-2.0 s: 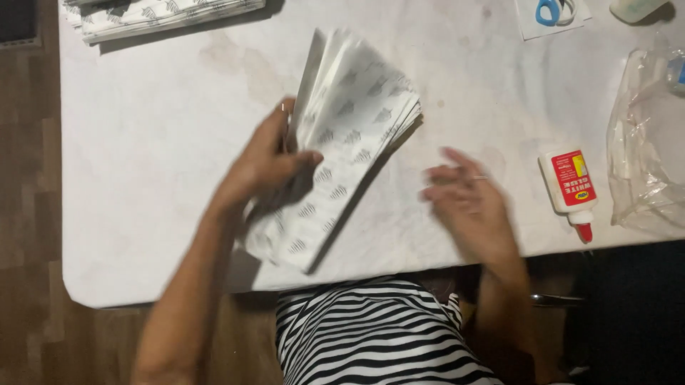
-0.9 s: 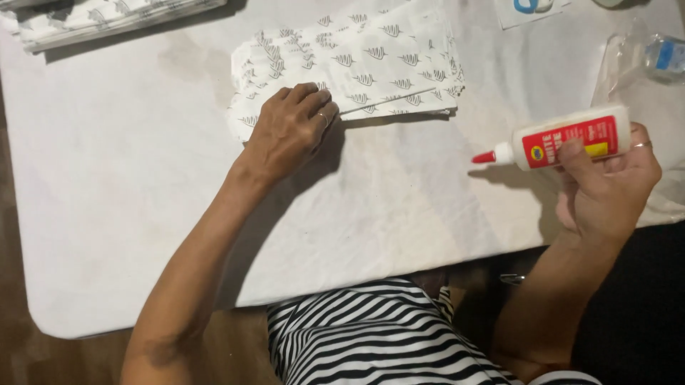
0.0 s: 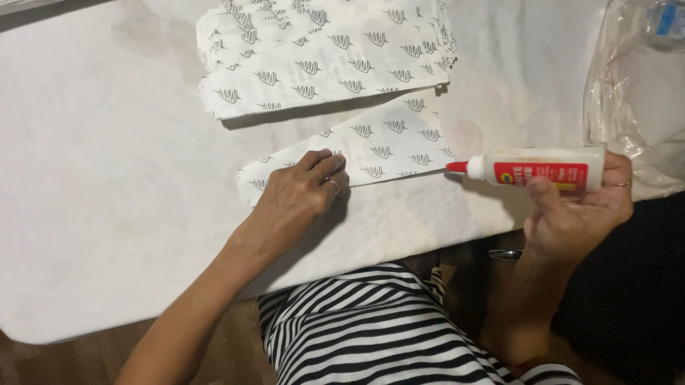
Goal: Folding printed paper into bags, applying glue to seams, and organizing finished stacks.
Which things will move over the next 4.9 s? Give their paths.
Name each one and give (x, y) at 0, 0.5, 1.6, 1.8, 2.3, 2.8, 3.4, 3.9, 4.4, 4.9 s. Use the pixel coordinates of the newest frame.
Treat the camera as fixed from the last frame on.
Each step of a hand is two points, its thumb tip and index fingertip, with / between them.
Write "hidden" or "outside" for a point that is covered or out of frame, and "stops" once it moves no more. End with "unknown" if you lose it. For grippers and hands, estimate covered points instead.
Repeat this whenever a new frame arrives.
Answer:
white glue bottle with red label: (543, 171) (493, 164) (413, 171) (358, 180) (378, 164) (510, 144) (521, 150) stops
white glue cap with red nozzle: (466, 167) (432, 170) (358, 181) (309, 192) (318, 181) (515, 171) (534, 198) stops
left hand: (322, 182)/(337, 176) (327, 159)/(321, 163) (306, 130)/(303, 143) (301, 129)/(300, 141) (294, 137)/(299, 147) (327, 194)/(335, 177) (350, 223)/(347, 171) (346, 216)/(346, 175) (344, 215)/(347, 176) (304, 233)/(306, 190)
right hand: (533, 171)/(576, 162) (482, 159)/(513, 153) (397, 174)/(426, 168) (338, 187)/(363, 177) (360, 183)/(394, 145) (481, 141)/(489, 129) (377, 192)/(373, 175) (374, 193)/(367, 182) (375, 187)/(370, 182) (386, 153)/(415, 97)

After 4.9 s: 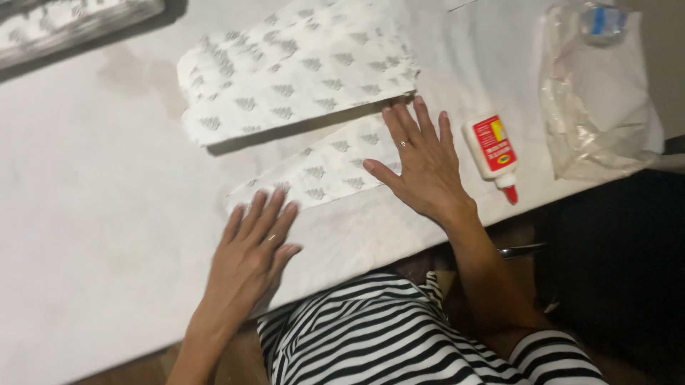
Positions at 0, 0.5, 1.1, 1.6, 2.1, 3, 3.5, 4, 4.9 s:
white glue bottle with red label: (491, 148) (491, 148) (417, 193) (362, 217) (380, 222) (401, 207) (405, 210) (421, 180) (414, 186)
white glue cap with red nozzle: (510, 190) (510, 190) (454, 200) (406, 183) (426, 195) (445, 193) (437, 192) (469, 166) (476, 156)
left hand: (297, 246)/(294, 204) (269, 255)/(262, 223) (392, 234)/(400, 200) (375, 225)/(365, 209) (403, 255)/(387, 221) (422, 234)/(399, 203) (433, 230)/(396, 195) (408, 180)/(414, 149) (441, 212)/(411, 154)
right hand: (367, 162)/(388, 109) (420, 147)/(419, 102) (422, 229)/(433, 170) (442, 194)/(425, 173) (436, 202)/(428, 183) (477, 193)/(463, 192) (464, 192)/(454, 200) (448, 157)/(468, 190) (442, 147)/(468, 190)

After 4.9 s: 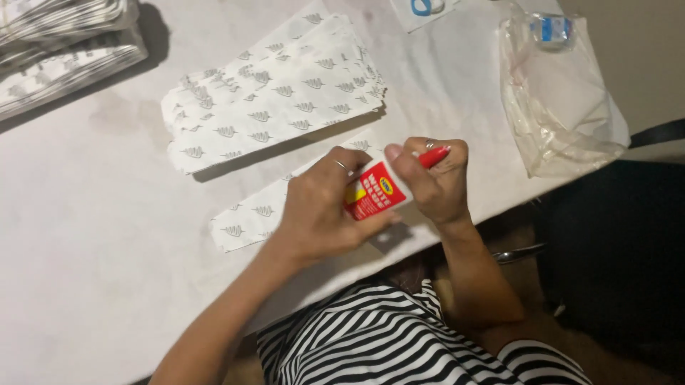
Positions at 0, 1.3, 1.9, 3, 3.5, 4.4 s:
white glue bottle with red label: (375, 192) (366, 241) (361, 189) (360, 182) (360, 180) (352, 198)
white glue cap with red nozzle: (427, 159) (430, 179) (438, 127) (441, 130) (456, 119) (433, 207)
left hand: (399, 214)/(366, 163) (383, 266)/(391, 255) (389, 221)/(376, 165) (392, 215)/(379, 152) (385, 206)/(373, 145) (370, 194)/(362, 150)
right hand: (388, 154)/(419, 191) (391, 197)/(421, 202) (448, 133)/(424, 121) (473, 126)/(415, 128) (495, 111)/(424, 116) (471, 217)/(409, 212)

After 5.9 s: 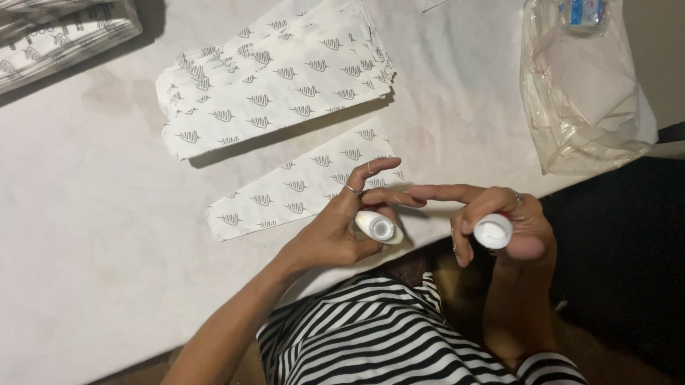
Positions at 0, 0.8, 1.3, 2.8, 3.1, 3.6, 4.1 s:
white glue bottle with red label: (378, 227) (383, 226) (379, 217) (438, 92) (437, 91) (426, 102) (426, 102)
white glue cap with red nozzle: (492, 232) (472, 258) (476, 267) (481, 113) (466, 119) (473, 126) (473, 126)
left hand: (393, 244)/(396, 162) (408, 244)/(413, 153) (403, 234)/(395, 142) (448, 122)/(438, 41) (442, 118)/(439, 45) (438, 167)/(424, 116) (366, 321)/(378, 304)
right hand: (495, 244)/(465, 231) (506, 288)/(457, 266) (510, 307)/(453, 271) (466, 123)/(472, 106) (458, 131)/(464, 102) (579, 197)/(563, 150) (468, 318)/(430, 292)

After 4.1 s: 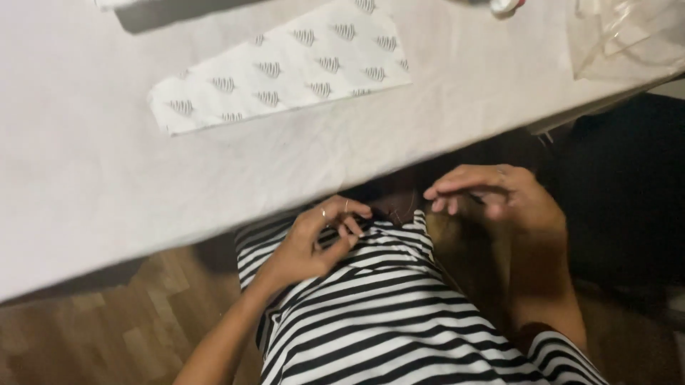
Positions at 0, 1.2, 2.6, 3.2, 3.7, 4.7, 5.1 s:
dark brown cloth: (392, 202) (388, 202) (393, 204) (409, 204) (392, 205) (428, 209) (431, 201)
left hand: (353, 231)/(369, 212) (396, 216)/(362, 206) (375, 219)/(354, 212) (398, 204)/(374, 189) (408, 205)/(408, 179) (447, 215)/(428, 233) (412, 215)/(412, 209)
right hand: (493, 212)/(437, 195) (418, 186)/(403, 177) (434, 212)/(428, 197) (421, 194)/(438, 182) (396, 214)/(404, 170) (515, 193)/(458, 161) (508, 191)/(446, 158)

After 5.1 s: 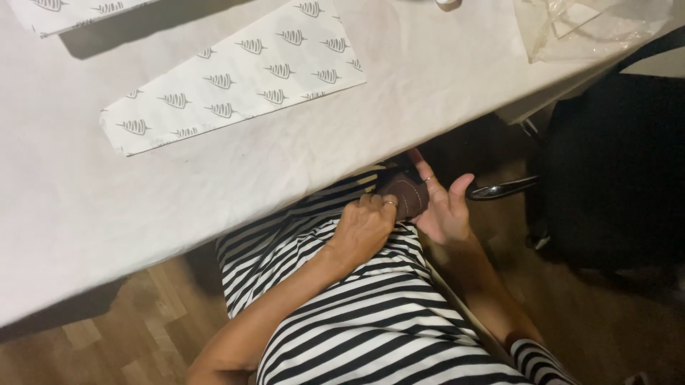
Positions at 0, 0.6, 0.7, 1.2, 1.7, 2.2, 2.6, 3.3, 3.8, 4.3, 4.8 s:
dark brown cloth: (406, 196) (402, 199) (402, 184) (391, 170) (414, 176) (444, 146) (447, 45) outside outside outside outside
left hand: (384, 211)/(383, 205) (404, 172)/(411, 187) (411, 182)/(402, 186) (392, 174)/(376, 165) (425, 190)/(401, 190) (473, 280)/(456, 146) (417, 128)/(415, 41) (278, 82)/(253, 13) outside unknown
right hand: (472, 176)/(411, 150) (381, 253)/(399, 165) (362, 237)/(392, 150) (401, 222)/(436, 133) (389, 245)/(393, 201) (447, 150)/(423, 147) outside/(460, 9) (321, 8)/outside outside outside outside

